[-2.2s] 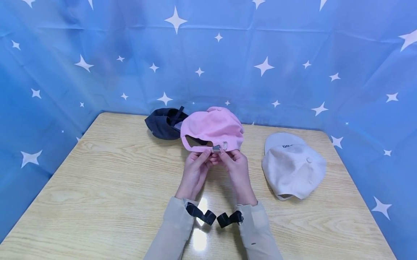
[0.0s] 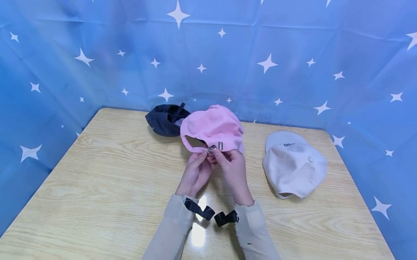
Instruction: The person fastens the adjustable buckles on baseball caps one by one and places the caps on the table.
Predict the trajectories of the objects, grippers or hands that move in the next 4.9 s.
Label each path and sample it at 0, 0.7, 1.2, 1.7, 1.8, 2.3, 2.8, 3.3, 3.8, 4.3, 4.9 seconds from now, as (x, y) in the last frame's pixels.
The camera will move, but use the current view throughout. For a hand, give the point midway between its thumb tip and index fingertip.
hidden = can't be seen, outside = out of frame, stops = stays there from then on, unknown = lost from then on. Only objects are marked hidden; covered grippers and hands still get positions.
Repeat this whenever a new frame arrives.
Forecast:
right hand: (219, 150) (221, 150) (223, 149) (224, 149) (224, 149) (226, 148) (225, 148) (226, 148) (230, 147) (232, 148) (228, 147)

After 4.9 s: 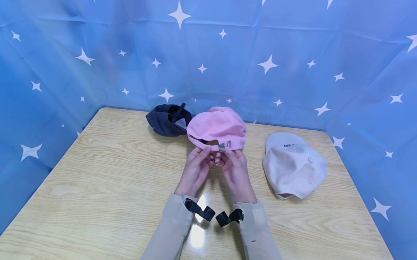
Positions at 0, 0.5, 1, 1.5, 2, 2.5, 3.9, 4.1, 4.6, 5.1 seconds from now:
right hand: (228, 148) (225, 149) (222, 151) (221, 152) (224, 149) (228, 149) (224, 149) stops

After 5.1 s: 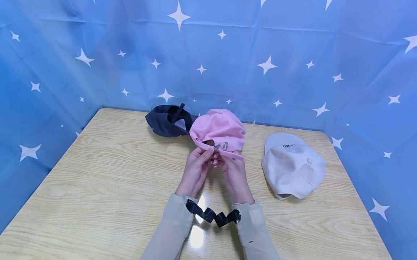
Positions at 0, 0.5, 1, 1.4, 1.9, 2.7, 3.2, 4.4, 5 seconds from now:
pink baseball cap: (218, 131) (218, 131) (217, 131) (214, 131) (217, 132) (217, 131) (219, 132) (227, 148) (226, 152)
left hand: (218, 150) (219, 151) (220, 152) (215, 150) (219, 151) (219, 152) (219, 151) (210, 147) (209, 147)
right hand: (223, 150) (223, 150) (223, 152) (218, 151) (221, 152) (224, 150) (227, 148) (253, 150) (255, 149)

